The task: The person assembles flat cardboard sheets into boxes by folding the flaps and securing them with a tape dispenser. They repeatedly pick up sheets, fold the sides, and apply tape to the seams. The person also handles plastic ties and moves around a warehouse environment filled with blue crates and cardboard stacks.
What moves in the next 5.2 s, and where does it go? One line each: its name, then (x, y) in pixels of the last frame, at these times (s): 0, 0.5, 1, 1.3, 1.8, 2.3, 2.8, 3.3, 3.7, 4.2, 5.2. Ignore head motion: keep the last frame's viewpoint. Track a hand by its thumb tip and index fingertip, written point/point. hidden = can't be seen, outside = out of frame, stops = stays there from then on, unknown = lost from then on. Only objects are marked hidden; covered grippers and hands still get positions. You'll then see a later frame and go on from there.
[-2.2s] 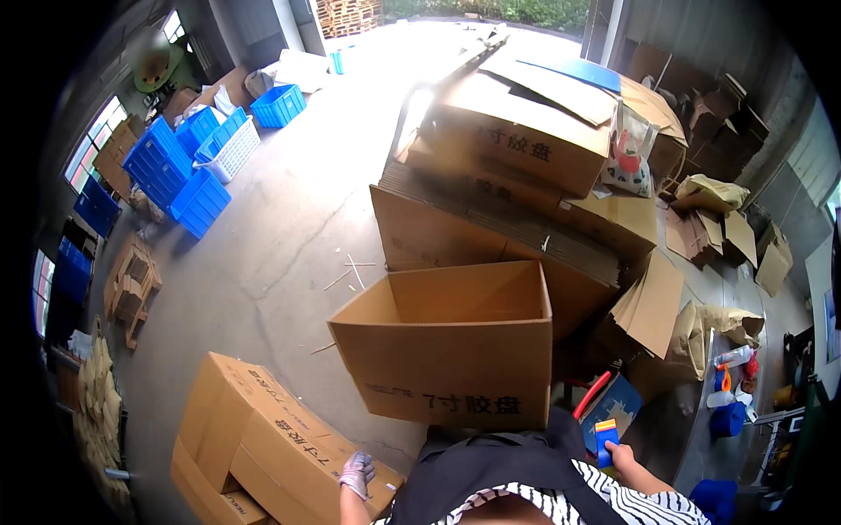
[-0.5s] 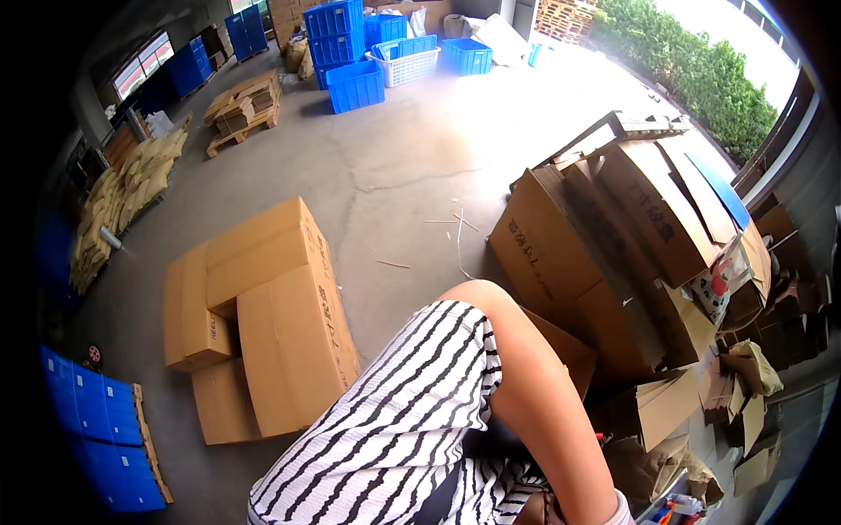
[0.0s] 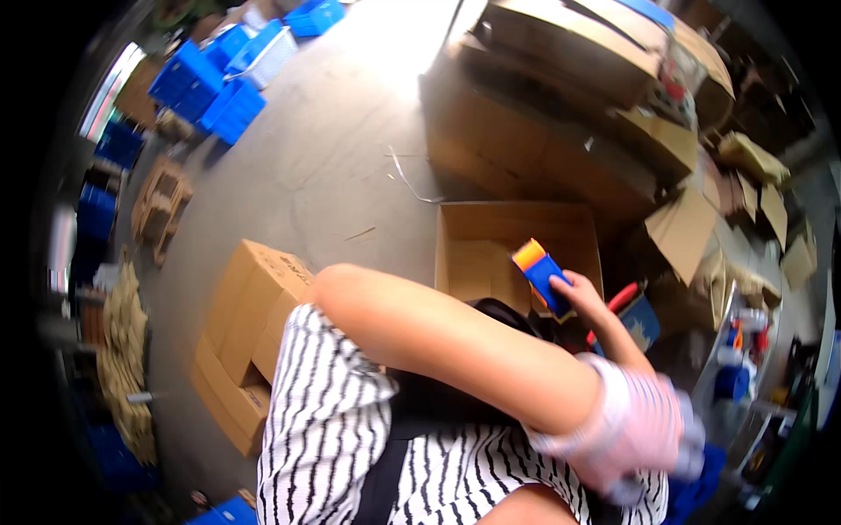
blue and orange tape dispenser: (541, 277) (611, 348) (684, 314) (697, 291) (679, 302) (541, 279) (542, 273) (541, 265) (541, 267) (538, 256) (521, 273)
small cardboard sheet: (683, 232) (683, 232) (683, 232) (666, 259) (643, 268) (503, 259) (500, 285) (500, 274) (501, 272) (503, 274) (501, 241)
left hand: (624, 487)/(694, 456) (466, 280)/(464, 280) (658, 248)/(650, 237) (662, 245)/(653, 239) (624, 256)/(615, 254) (476, 271)/(474, 277) (491, 275)/(476, 265) (492, 282)/(477, 267) (499, 256)/(476, 246) (499, 257)/(479, 245) (505, 269)/(505, 274)
right hand: (549, 279)/(548, 286) (620, 346)/(607, 352) (690, 318)/(684, 316) (701, 292)/(695, 291) (680, 309)/(676, 307) (546, 275)/(541, 281) (538, 263)/(539, 266) (539, 265)/(542, 270) (542, 274)/(549, 263) (536, 258)/(543, 261) (527, 275)/(532, 275)

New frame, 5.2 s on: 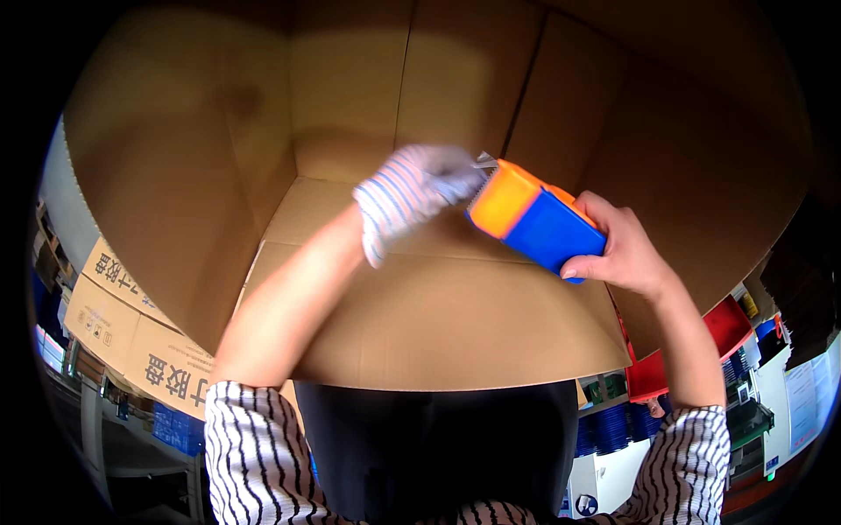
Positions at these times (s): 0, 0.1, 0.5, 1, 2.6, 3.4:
blue and orange tape dispenser: (536, 220) (558, 203) (600, 129) (572, 120) (227, 340) (641, 383)
left hand: (476, 179)/(472, 180) (412, 131)/(409, 133) (353, 60)/(335, 61) (548, 114)/(549, 80) (68, 294)/(74, 294) unknown
right hand: (564, 270)/(574, 224) (579, 246)/(596, 199) (590, 131)/(611, 135) (569, 121)/(582, 114) (236, 357)/(239, 308) (676, 391)/(647, 368)

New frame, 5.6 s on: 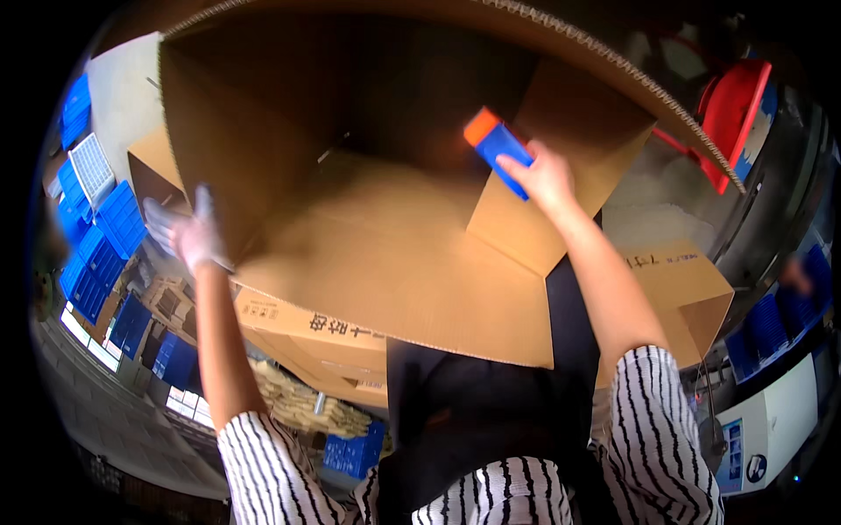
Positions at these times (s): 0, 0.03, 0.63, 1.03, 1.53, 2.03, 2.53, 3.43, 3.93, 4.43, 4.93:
blue and orange tape dispenser: (501, 151) (501, 147) (589, 178) (668, 65) (529, 134) (382, 169) (412, 157) (380, 148) (426, 151) (428, 149) (369, 144)
printed cardboard box: (394, 197) (389, 197) (445, 208) (412, 200) (417, 156) (412, 142) (349, 149) (321, 158) (330, 146) stops
left hand: (212, 187)/(177, 188) (196, 181)/(165, 183) (367, 152)/(364, 134) (239, 228)/(225, 201) (280, 78)/(288, 77) (286, 92)/(285, 84) (306, 140)/(318, 118) (325, 127)/(330, 125) (297, 136)/(330, 144) (367, 133)/(406, 142) (280, 115)/(286, 115)
right hand: (504, 162)/(526, 159) (503, 158)/(524, 158) (591, 201)/(602, 187) (687, 85)/(695, 77) (532, 157)/(552, 137) (380, 188)/(411, 156) (409, 178)/(434, 146) (379, 182)/(413, 144) (424, 175)/(449, 150) (426, 173)/(453, 148) (369, 172)/(401, 147)

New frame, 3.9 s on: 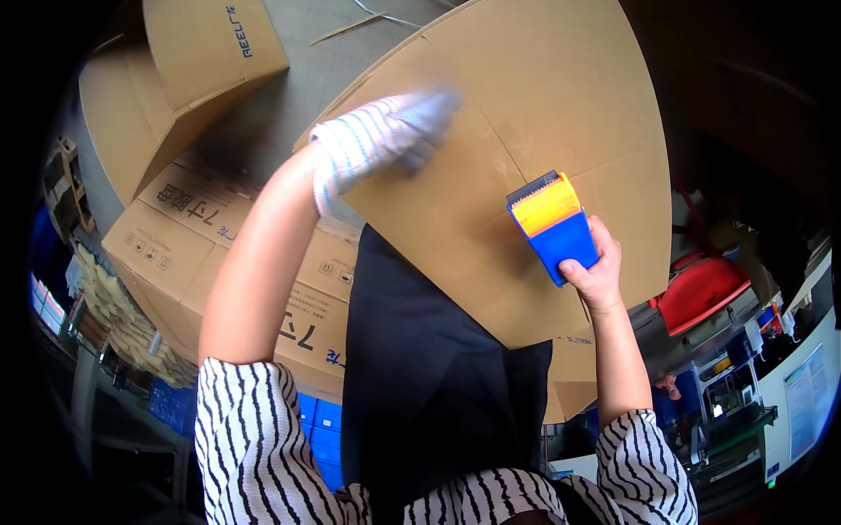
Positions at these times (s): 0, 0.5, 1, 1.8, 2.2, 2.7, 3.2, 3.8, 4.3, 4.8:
blue and orange tape dispenser: (553, 226) (553, 224) (531, 189) (498, 146) (597, 363) (594, 365) (606, 303) (644, 307) (626, 403) (652, 356)
printed cardboard box: (499, 157) (497, 154) (497, 154) (520, 165) (514, 199) (520, 204) (485, 177) (491, 154) (533, 94) (567, 110)
left hand: (447, 93)/(449, 127) (508, 158)/(513, 184) (431, 36)/(426, 40) (480, 12)/outside (445, 6)/outside (584, 291)/(611, 277) (585, 291)/(609, 276) outside (157, 219)/(158, 200) (786, 292)/(805, 283)
right hand: (555, 259)/(565, 235) (557, 258)/(565, 233) (535, 236)/(554, 217) (497, 177)/(525, 164) (593, 378)/(607, 366) (592, 379)/(603, 371) (598, 303)/(596, 304) (630, 298)/(623, 295) (625, 408)/(621, 396) (645, 374)/(641, 364)

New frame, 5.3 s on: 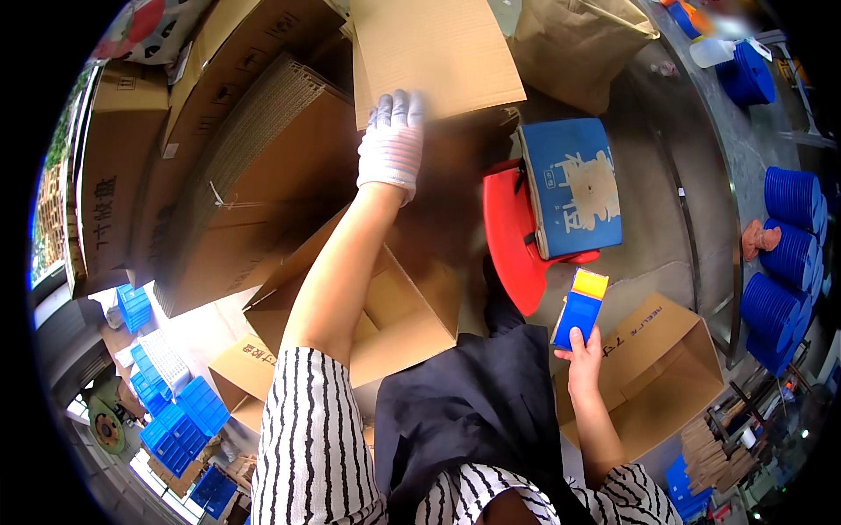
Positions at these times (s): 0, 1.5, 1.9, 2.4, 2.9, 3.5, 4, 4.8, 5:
blue and orange tape dispenser: (580, 310) (546, 302) (412, 344) (397, 258) (383, 267) (383, 267) (370, 279) (376, 320) (379, 319)
small cardboard sheet: (434, 59) (377, 242) (325, 374) (369, 291) (357, 306) (361, 294) (364, 288) (324, 301) (324, 301)
left hand: (402, 137)/(412, 93) (360, 344)/(369, 311) (321, 410)/(336, 402) (366, 301)/(348, 300) (359, 304)/(333, 309) (360, 307)/(337, 309) (353, 305)/(341, 302) (341, 313)/(356, 315) (330, 310)/(347, 319)
right hand: (575, 326)/(574, 321) (559, 328)/(550, 300) (420, 345)/(421, 340) (391, 249)/(407, 255) (376, 267)/(393, 262) (378, 266)/(394, 261) (369, 274)/(380, 278) (369, 320)/(388, 312) (372, 320)/(390, 312)

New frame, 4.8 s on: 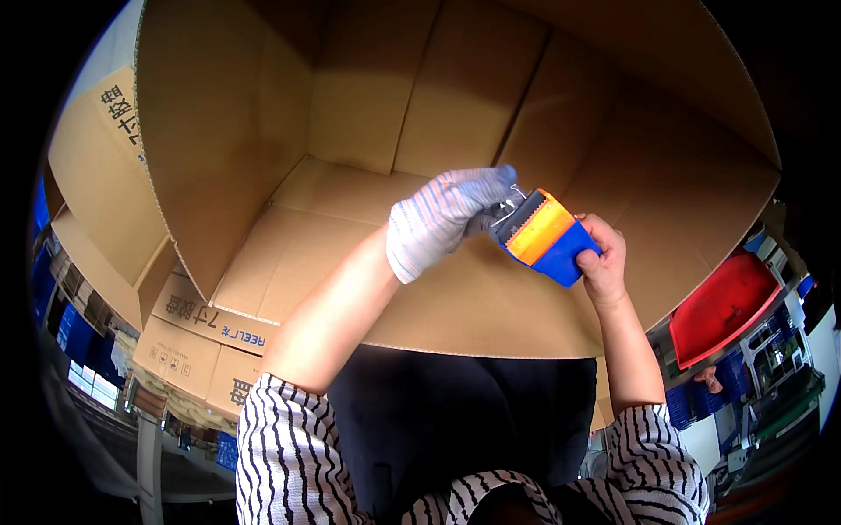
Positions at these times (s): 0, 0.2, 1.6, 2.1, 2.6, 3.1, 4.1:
blue and orange tape dispenser: (545, 238) (553, 240) (551, 129) (551, 197) (600, 354) (577, 395) (596, 382)
printed cardboard box: (440, 184) (440, 184) (440, 184) (440, 184) (390, 119) hidden hidden
small cardboard sheet: (467, 92) (467, 92) (467, 92) (467, 92) (352, 170) hidden hidden
left hand: (507, 169)/(523, 199) (485, 138)/(523, 203) (496, 114)/(488, 89) (506, 156)/(505, 146) (208, 181)/(184, 150) (116, 450)/(101, 432) (119, 282)/(122, 269)
right hand: (579, 257)/(567, 238) (580, 259)/(570, 241) (553, 123)/(558, 127) (547, 201)/(573, 192) (637, 334)/(614, 337) (603, 353)/(602, 351) (631, 400)/(662, 301)

